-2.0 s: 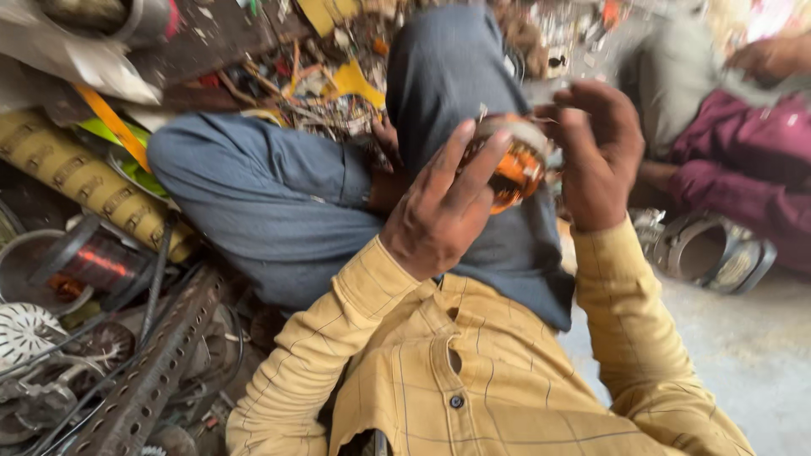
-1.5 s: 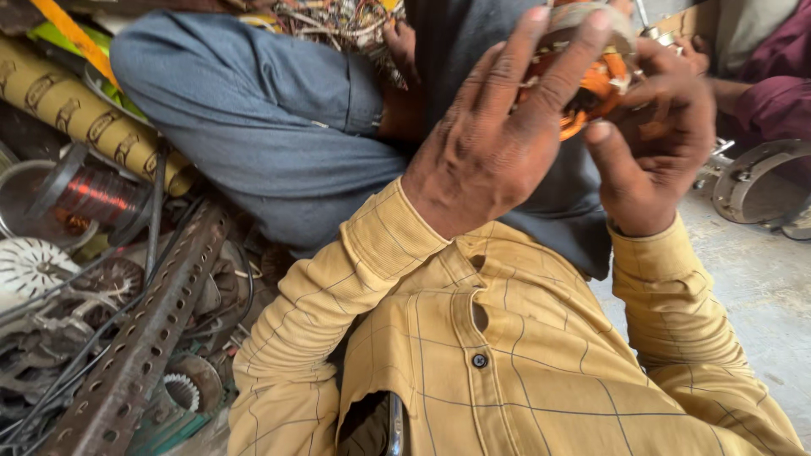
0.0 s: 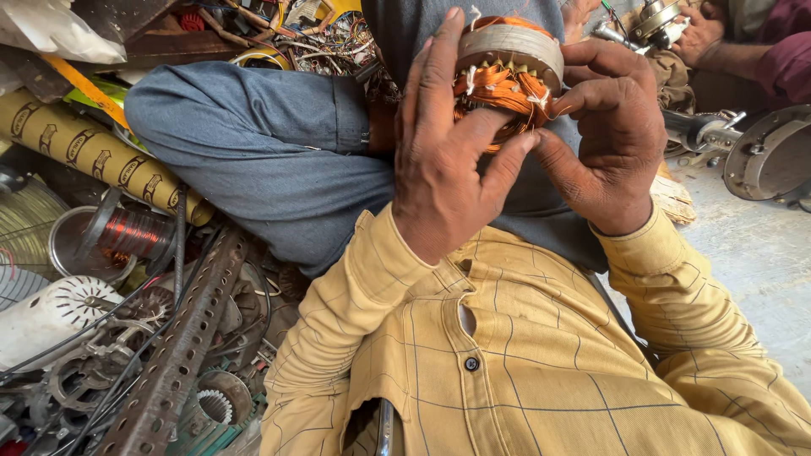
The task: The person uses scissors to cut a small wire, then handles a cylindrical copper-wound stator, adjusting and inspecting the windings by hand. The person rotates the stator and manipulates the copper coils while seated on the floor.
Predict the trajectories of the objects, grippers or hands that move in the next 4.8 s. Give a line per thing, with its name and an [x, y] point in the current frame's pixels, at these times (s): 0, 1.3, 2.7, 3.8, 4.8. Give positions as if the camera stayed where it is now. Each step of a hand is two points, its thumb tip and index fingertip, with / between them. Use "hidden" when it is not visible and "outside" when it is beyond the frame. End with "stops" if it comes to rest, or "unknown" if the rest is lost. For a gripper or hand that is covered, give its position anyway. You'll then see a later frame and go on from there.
copper-wound cylindrical stator: [507, 81] [525, 80] [577, 237] [589, 204] [606, 184]
left hand: [530, 139]/[507, 110] [494, 125]/[513, 111] [474, 263]/[479, 237] [550, 236]/[556, 182] [589, 226]/[567, 188]
right hand: [532, 136]/[563, 99] [527, 137]/[579, 32] [596, 210]/[508, 186] [590, 207]/[541, 171] [606, 196]/[543, 162]

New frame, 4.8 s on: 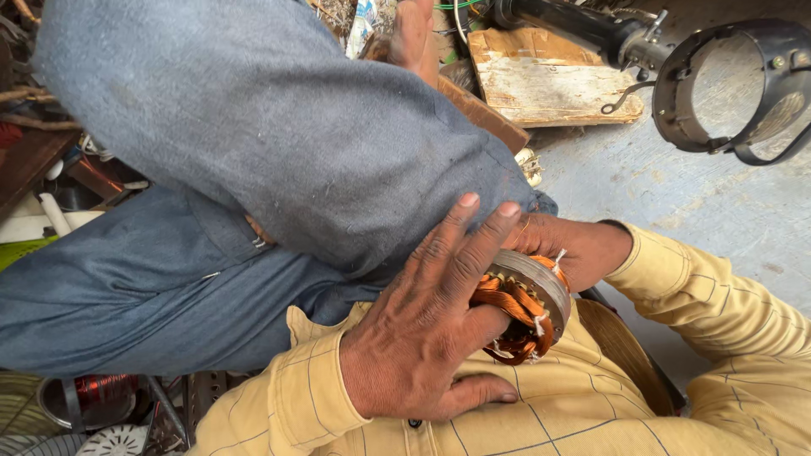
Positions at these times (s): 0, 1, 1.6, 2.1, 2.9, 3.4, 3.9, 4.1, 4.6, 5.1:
copper-wound cylindrical stator: [520, 304] [499, 310] [482, 298] [473, 306] stops
left hand: [509, 399]/[477, 336] [445, 348]/[461, 340] [424, 342]/[435, 321] [420, 354]/[425, 332] [418, 353]/[426, 331] [417, 356]/[422, 336] [417, 337]/[423, 313] [416, 337]/[418, 315] [401, 348]/[416, 313] [403, 337]/[420, 314]
right hand: [523, 317]/[449, 262] [507, 320]/[435, 258] [496, 312]/[422, 258] [492, 294]/[424, 260] [489, 322]/[419, 262] [490, 322]/[420, 262] [481, 297]/[424, 265] [487, 294]/[428, 260] [493, 308]/[434, 256] [492, 290]/[441, 256]

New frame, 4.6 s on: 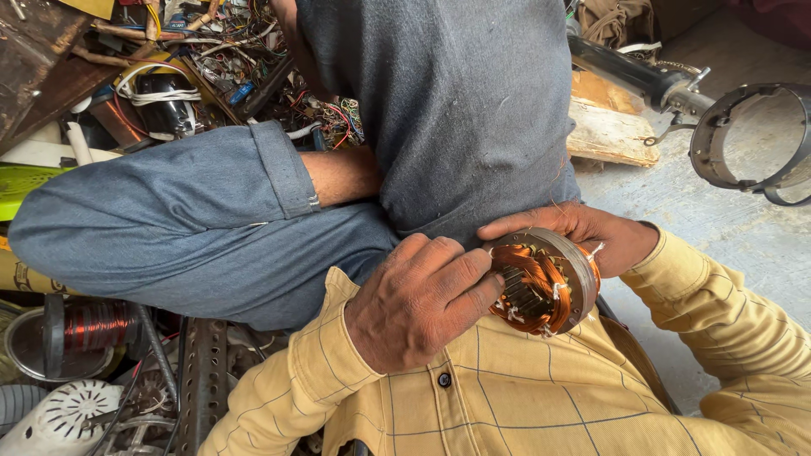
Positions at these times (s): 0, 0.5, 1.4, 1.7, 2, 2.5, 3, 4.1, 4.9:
copper-wound cylindrical stator: [541, 281] [542, 284] [558, 287] [554, 289] [546, 278] [551, 279] [552, 277] [541, 279] [554, 276]
left hand: [477, 309]/[496, 277] [476, 300]/[497, 280] [526, 290]/[505, 295] [544, 289]/[534, 284] [469, 328]/[470, 311] [432, 377]/[434, 361] [502, 298]/[509, 278] [507, 308]/[511, 276] [523, 325]/[514, 271]
right hand: [560, 290]/[490, 235] [558, 273]/[495, 237] [567, 288]/[483, 230] [574, 292]/[485, 229] [580, 297]/[486, 226] [588, 301]/[490, 226] [564, 303]/[489, 227] [559, 292]/[491, 235] [553, 279]/[497, 241]

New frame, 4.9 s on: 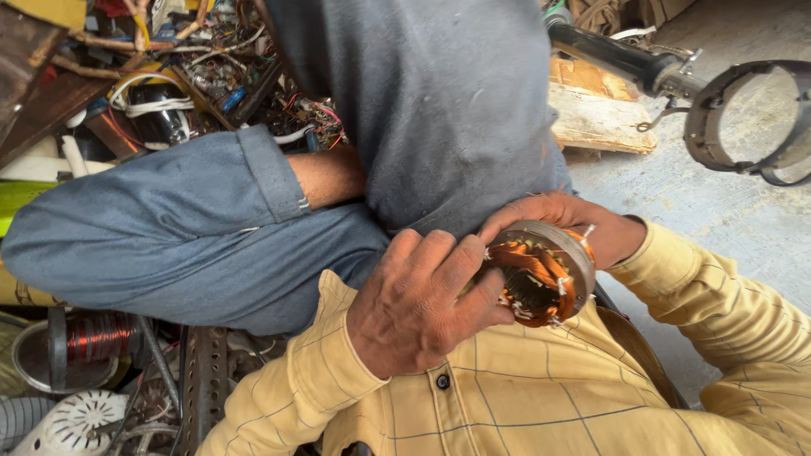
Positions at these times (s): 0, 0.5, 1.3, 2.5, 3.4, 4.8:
copper-wound cylindrical stator: [539, 272] [555, 269] [570, 265] [578, 272] [571, 272] [566, 271]
left hand: [507, 324]/[495, 271] [506, 294]/[532, 279] outside [549, 301]/[559, 281] [531, 308]/[550, 269] [523, 300]/[539, 275]
right hand: [539, 275]/[484, 239] [575, 285]/[491, 240] [590, 264]/[498, 232] [573, 278]/[500, 233] [565, 280]/[501, 233] [562, 289]/[488, 228]

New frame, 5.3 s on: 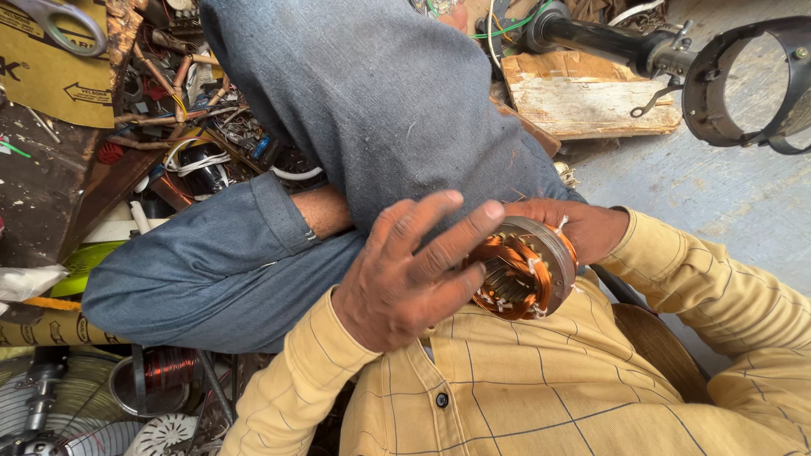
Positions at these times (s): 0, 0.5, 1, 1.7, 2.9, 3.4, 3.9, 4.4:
copper-wound cylindrical stator: [522, 267] [522, 274] [514, 307] [375, 258] [387, 287] [366, 275] [377, 263] [378, 264]
left hand: [481, 279]/[476, 269] [458, 298]/[476, 282] [479, 340]/[480, 321] [381, 287]/[373, 269] [390, 305]/[381, 299] [367, 321]/[352, 326] [386, 301]/[360, 317] [431, 299]/[377, 270]
right hand: [529, 286]/[470, 245] [534, 283]/[474, 243] [514, 294]/[459, 272] [465, 304]/[456, 316] [425, 306]/[400, 320] [405, 299]/[402, 310] [415, 293]/[423, 297] [413, 297]/[435, 304]

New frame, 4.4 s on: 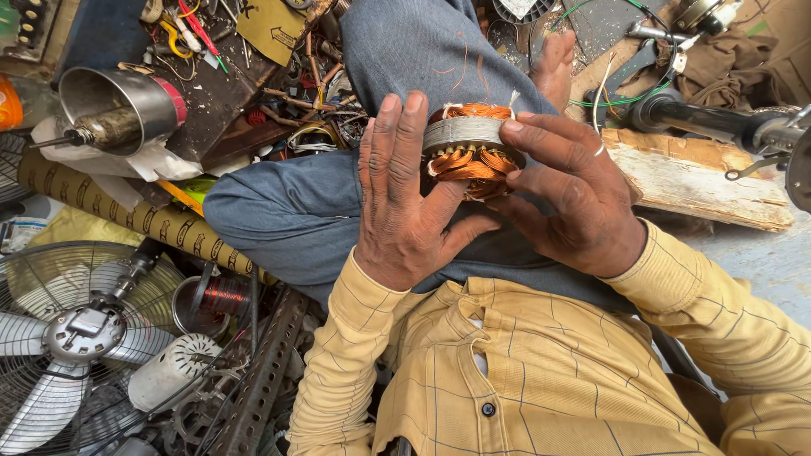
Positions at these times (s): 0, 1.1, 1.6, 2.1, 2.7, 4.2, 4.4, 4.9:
copper-wound cylindrical stator: [471, 151] [475, 147] [470, 148] [470, 144] [472, 148] [483, 146] [488, 147] [491, 147]
left hand: [502, 214]/[466, 164] [458, 185]/[464, 178] [489, 208]/[448, 182] [464, 198]/[459, 192] [451, 218]/[448, 219] [461, 204]/[477, 185] [447, 199]/[460, 180] [454, 196]/[464, 175]
right hand: [490, 200]/[521, 171] [489, 200]/[519, 168] [493, 199]/[513, 170] [489, 196]/[515, 165] [490, 198]/[517, 170] [523, 186]/[547, 144] stops

